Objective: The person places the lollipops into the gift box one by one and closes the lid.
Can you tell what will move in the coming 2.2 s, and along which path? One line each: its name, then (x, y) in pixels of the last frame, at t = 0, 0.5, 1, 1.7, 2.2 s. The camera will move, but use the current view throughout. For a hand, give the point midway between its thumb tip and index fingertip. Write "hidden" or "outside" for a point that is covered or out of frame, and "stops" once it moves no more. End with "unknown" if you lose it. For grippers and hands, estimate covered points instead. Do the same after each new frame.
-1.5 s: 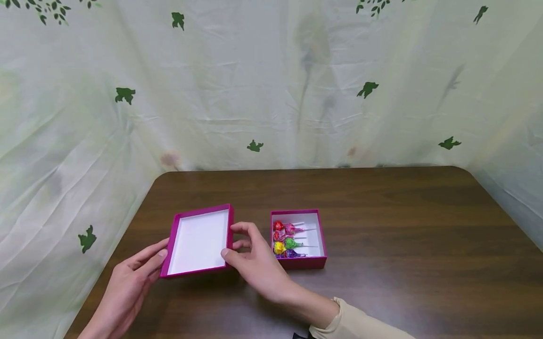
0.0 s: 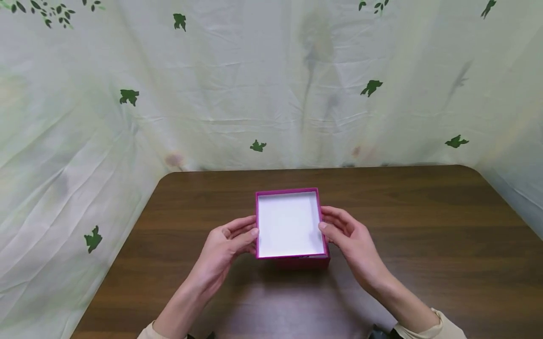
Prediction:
magenta square gift box lid: (290, 224) (305, 212) (307, 215) (301, 225) (300, 230)
left hand: (251, 224) (265, 213) (266, 213) (267, 224) (268, 231)
right hand: (312, 216) (329, 207) (331, 210) (319, 221) (317, 227)

